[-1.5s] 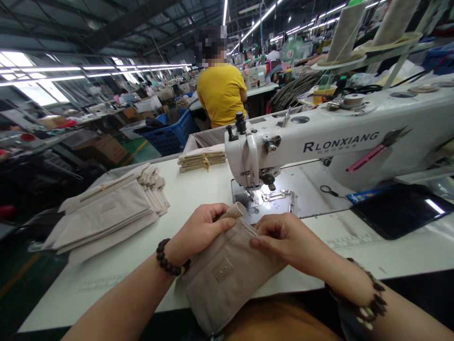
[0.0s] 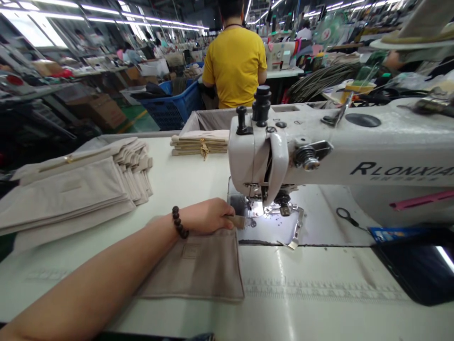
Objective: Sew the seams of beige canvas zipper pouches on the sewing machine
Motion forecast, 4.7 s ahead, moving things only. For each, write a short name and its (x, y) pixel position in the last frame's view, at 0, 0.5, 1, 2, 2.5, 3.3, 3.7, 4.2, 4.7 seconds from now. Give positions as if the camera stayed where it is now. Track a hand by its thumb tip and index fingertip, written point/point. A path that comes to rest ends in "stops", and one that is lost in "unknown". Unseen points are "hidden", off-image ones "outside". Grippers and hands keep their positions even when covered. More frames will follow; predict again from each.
beige canvas zipper pouch: (195, 260) (196, 258) (198, 264) (203, 272) (204, 271) (208, 271) (201, 264) (218, 226) (223, 227)
left hand: (233, 225)/(230, 229) (234, 227)/(235, 228) (236, 224)/(235, 226) (242, 227)/(238, 229) (242, 227)/(238, 228) (245, 226)/(238, 229) (234, 218)/(228, 224) unknown

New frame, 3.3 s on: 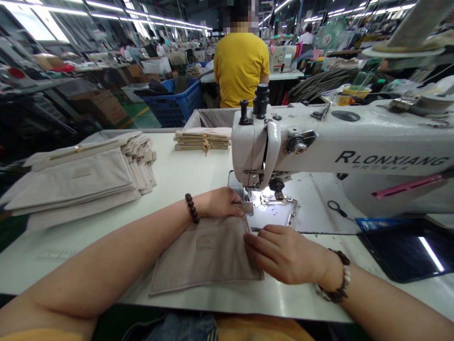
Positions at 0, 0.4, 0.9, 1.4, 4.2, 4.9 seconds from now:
beige canvas zipper pouch: (209, 250) (203, 245) (218, 214) (223, 214) (211, 194) (209, 193)
metal swing-arm seam guide: (292, 213) (292, 213) (292, 213) (292, 213) (284, 220) (268, 200)
left hand: (243, 213)/(237, 216) (233, 206)/(227, 212) unknown
right hand: (255, 256)/(256, 256) (244, 251)/(248, 255) (252, 225)/(250, 230) (253, 231)/(251, 233) (287, 234)/(283, 221) (253, 237)/(249, 227)

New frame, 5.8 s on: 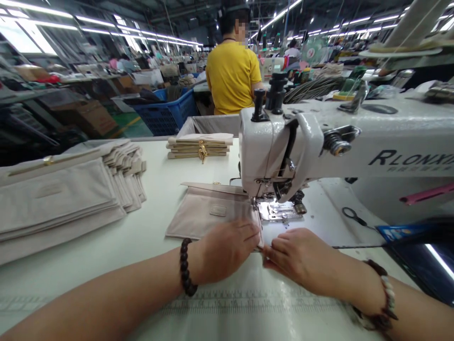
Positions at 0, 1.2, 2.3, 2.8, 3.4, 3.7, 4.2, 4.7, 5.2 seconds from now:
beige canvas zipper pouch: (214, 212) (214, 207) (216, 209) (215, 206) (215, 198) (216, 192) (215, 188) (215, 187) (208, 257)
left hand: (254, 245)/(260, 240) (256, 240)/(259, 235) (254, 241)/(257, 237) (254, 242)/(259, 237) (252, 230)/(258, 226) (250, 221)/(254, 218) (245, 216)/(252, 210) (244, 215)/(251, 209) (240, 227)/(249, 218)
right hand: (265, 263)/(268, 260) (266, 256)/(266, 248) (269, 258)/(267, 247) (268, 254)/(265, 247) (266, 246)/(259, 230) (263, 245)/(258, 223) (261, 245)/(259, 226) stops

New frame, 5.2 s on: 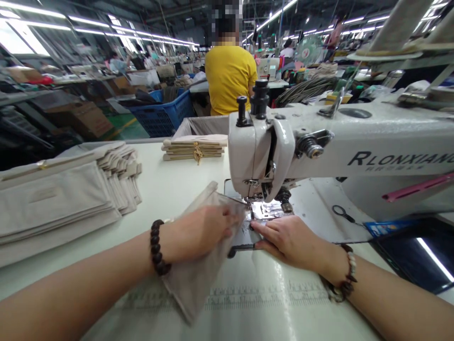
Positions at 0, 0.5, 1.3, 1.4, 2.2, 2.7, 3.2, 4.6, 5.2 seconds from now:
beige canvas zipper pouch: (202, 256) (221, 271) (218, 262) (218, 271) (223, 276) (224, 275) (223, 273) (223, 276) (225, 236)
left hand: (234, 227)/(242, 217) (244, 251)/(249, 222) outside/(251, 299) (223, 328)/(247, 294) outside/(256, 336) outside outside outside (250, 299)/(249, 296)
right hand: (256, 244)/(253, 227) (257, 246)/(254, 230) (274, 291)/(278, 282) (275, 337)/(272, 315) outside outside outside outside (265, 308)/(268, 317)

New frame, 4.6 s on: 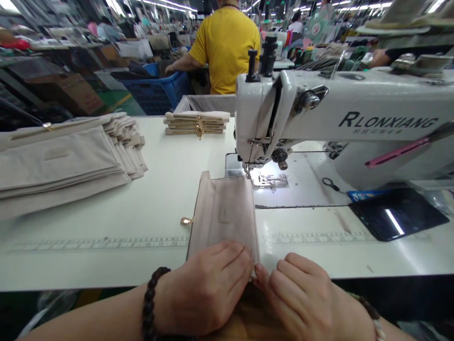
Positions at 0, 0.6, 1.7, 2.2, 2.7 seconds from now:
beige canvas zipper pouch: (225, 220) (226, 197) (222, 157) (221, 152) (216, 153)
left hand: (247, 281)/(253, 269) (246, 239)/(245, 240) (241, 186)/(245, 184) (239, 175)/(241, 178) (232, 186)/(227, 179)
right hand: (272, 291)/(266, 293) (258, 245)/(259, 251) (253, 195)/(250, 192) (252, 195)/(250, 194) (251, 196)/(252, 195)

